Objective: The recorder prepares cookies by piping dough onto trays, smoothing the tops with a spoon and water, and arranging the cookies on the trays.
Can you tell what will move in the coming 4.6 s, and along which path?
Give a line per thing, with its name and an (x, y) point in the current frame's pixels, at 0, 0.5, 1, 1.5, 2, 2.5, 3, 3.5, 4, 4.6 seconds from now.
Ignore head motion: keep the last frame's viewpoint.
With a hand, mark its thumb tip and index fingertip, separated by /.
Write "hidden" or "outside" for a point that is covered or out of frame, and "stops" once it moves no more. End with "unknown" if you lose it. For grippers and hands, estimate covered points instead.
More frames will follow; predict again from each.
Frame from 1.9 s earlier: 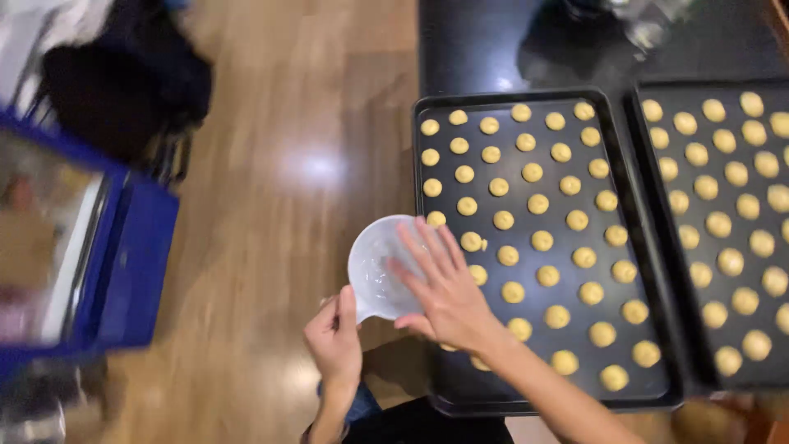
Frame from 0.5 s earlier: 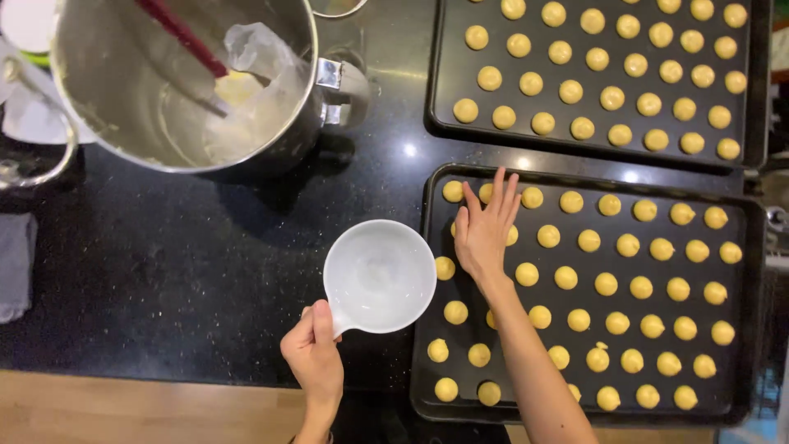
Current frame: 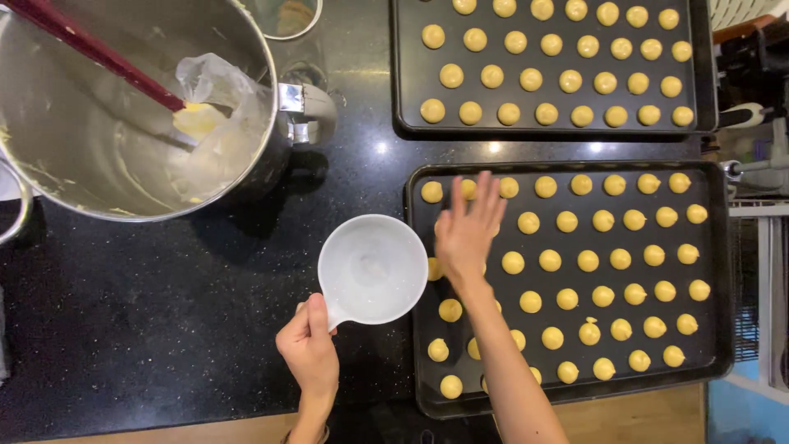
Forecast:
white plastic measuring cup: (372, 270) (402, 268) (447, 283) (505, 268) (513, 247) (516, 253) (527, 267) (546, 274) (587, 282) (622, 257)
left hand: (319, 299)/(338, 318) (354, 302)/(375, 321) (401, 319)/(421, 336) (472, 291)/(470, 308) (478, 276)/(484, 288) (481, 281)/(493, 299) (492, 296)/(504, 314) (513, 305)/(524, 322) (553, 306)/(553, 327) (587, 280)/(588, 295)
right hand: (441, 216)/(454, 183) (481, 214)/(490, 184) (514, 215)/(526, 179) (540, 312)/(527, 265) (559, 206)/(563, 180) (592, 207)/(601, 179) (594, 207)/(611, 182) (625, 205)/(638, 182) (706, 236)/(703, 197) (686, 206)/(692, 181)

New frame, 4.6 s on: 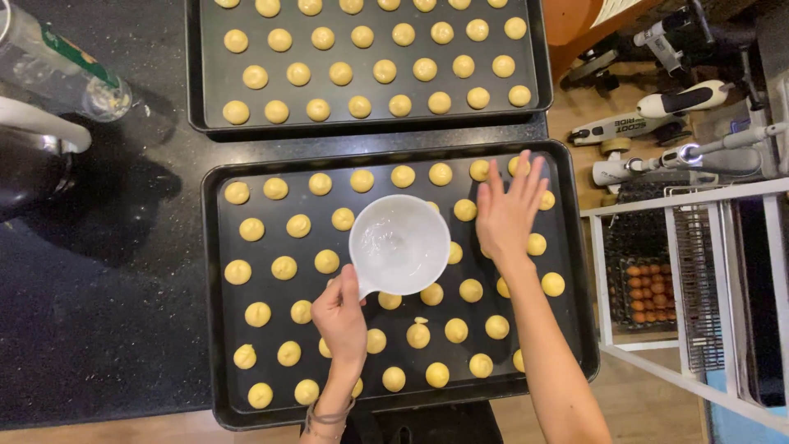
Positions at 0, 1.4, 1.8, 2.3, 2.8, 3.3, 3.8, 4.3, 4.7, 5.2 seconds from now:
white plastic measuring cup: (399, 245) (385, 251) (390, 267) (407, 276) (407, 282) (357, 284) (344, 285) (306, 291) (282, 296) (251, 298)
left hand: (350, 272)/(365, 289) (337, 280)/(356, 287) (344, 299)/(368, 311) (360, 303)/(370, 316) (356, 309)/(369, 328) (305, 321)/(327, 347) (294, 322)/(321, 340) (255, 333)/(284, 339) (227, 335)/(256, 347) (195, 339)/(224, 348)
right hand: (484, 188)/(494, 162) (539, 180)/(550, 156) (538, 218)/(555, 196) (530, 268)/(540, 219) (525, 230)/(521, 204) (505, 233)/(518, 206) (463, 233)/(471, 201) (425, 240)/(434, 208) (406, 243)/(418, 207) (371, 241)/(386, 210)

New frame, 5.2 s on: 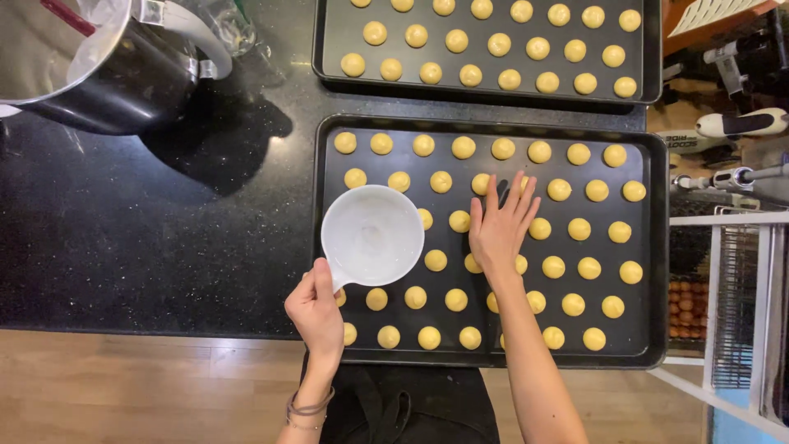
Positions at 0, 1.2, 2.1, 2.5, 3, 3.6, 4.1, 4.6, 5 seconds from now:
white plastic measuring cup: (372, 236) (301, 230) (271, 228) (264, 227) (260, 243) (243, 251) (254, 255) (288, 264) (330, 272)
left hand: (323, 263)/(341, 278) (252, 253)/(258, 280) (221, 250)/(236, 272) (214, 250)/(228, 271) (213, 262)/(217, 283) (194, 275)/(205, 299) (205, 277)/(222, 295) (239, 291)/(256, 308) (284, 292)/(288, 316)
right hand: (474, 202)/(491, 176) (424, 200)/(449, 176) (370, 206)/(400, 179) (332, 198)/(352, 170) (240, 275)/(255, 226) (317, 234)/(328, 208) (357, 249)/(369, 218) (364, 245)/(385, 215) (322, 327)/(327, 274)

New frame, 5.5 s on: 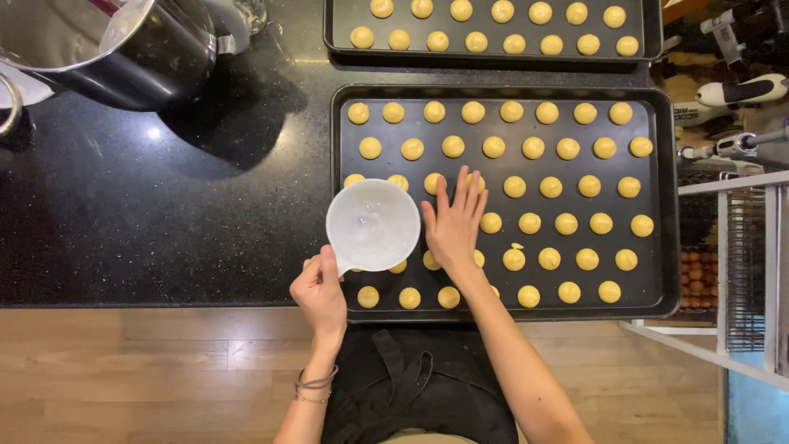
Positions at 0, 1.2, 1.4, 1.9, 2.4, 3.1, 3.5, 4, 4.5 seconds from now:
white plastic measuring cup: (372, 226) (434, 218) (444, 219) (479, 225) (489, 231) (513, 236) (510, 238) (508, 234) (517, 237)
left hand: (330, 250)/(339, 265) (389, 236)/(395, 255) (400, 239)/(406, 257) (437, 247)/(443, 257) (447, 252)/(456, 272) (473, 256)/(475, 279) (472, 257)/(472, 280) (467, 253)/(469, 282) (476, 256)/(476, 284)
right hand: (425, 205)/(440, 178) (513, 204)/(527, 181) (553, 207)/(571, 184) (591, 202)/(613, 180) (624, 227)/(613, 192) (646, 202)/(658, 178) (638, 195)/(646, 180) (693, 229)/(710, 208) (643, 238)/(662, 219)

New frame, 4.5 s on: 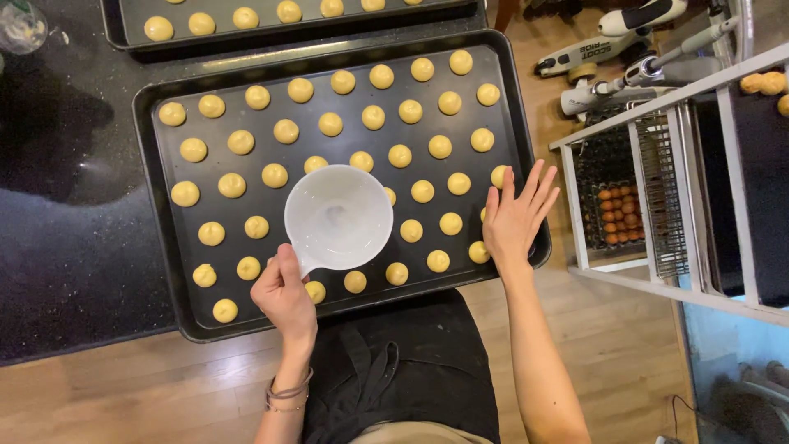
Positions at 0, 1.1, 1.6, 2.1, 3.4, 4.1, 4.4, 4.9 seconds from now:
white plastic measuring cup: (338, 218) (318, 231) (222, 252) (179, 266) (106, 301) (80, 309) stops
left hand: (287, 248)/(301, 276) (270, 258)/(277, 281) (166, 291)/(197, 304) (119, 308)/(155, 327) (50, 330)/(63, 350) (22, 341)/(51, 357) (26, 339)/(51, 356) (21, 337)/(45, 358)
right hand: (492, 191)/(508, 168) (431, 217)/(424, 188) (402, 215)/(414, 184) (348, 226)/(358, 194) (70, 362)/(87, 304) (221, 254)/(239, 224) (216, 272)/(231, 242) (215, 264)/(227, 232)

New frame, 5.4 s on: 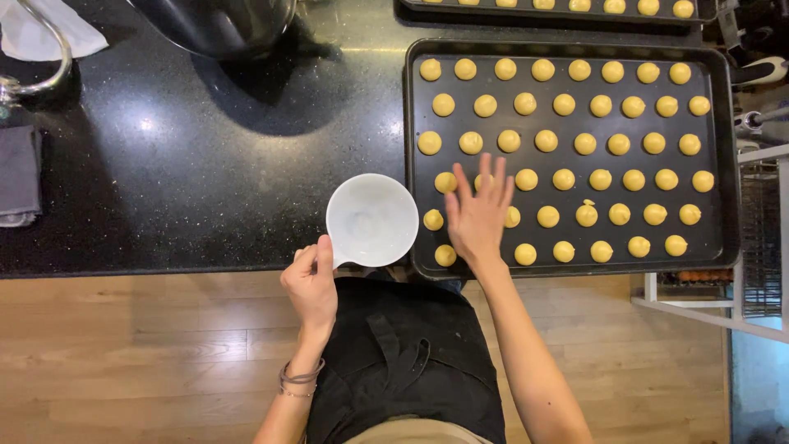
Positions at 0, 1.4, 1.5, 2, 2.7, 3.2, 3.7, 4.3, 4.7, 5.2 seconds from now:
white plastic measuring cup: (371, 221) (390, 223) (369, 208) (331, 218) (357, 214) (402, 212) (468, 223) (562, 227) (550, 228) (525, 236)
left hand: (328, 239)/(331, 263) (338, 239)/(351, 256) (316, 234)/(336, 259) (281, 249)/(308, 265) (305, 242)/(330, 265) (359, 245)/(382, 266) (428, 253)/(444, 275) (525, 241)/(515, 265) (516, 250)/(515, 271) (490, 267)/(496, 273)
right hand: (449, 193)/(461, 165) (499, 240)/(502, 200) (467, 229)/(471, 200) (454, 240)/(462, 211) (514, 239)/(530, 212) (526, 238)/(538, 207) (572, 236)/(581, 209) (632, 271)/(596, 226) (638, 204)/(621, 188) (625, 211)/(597, 197)

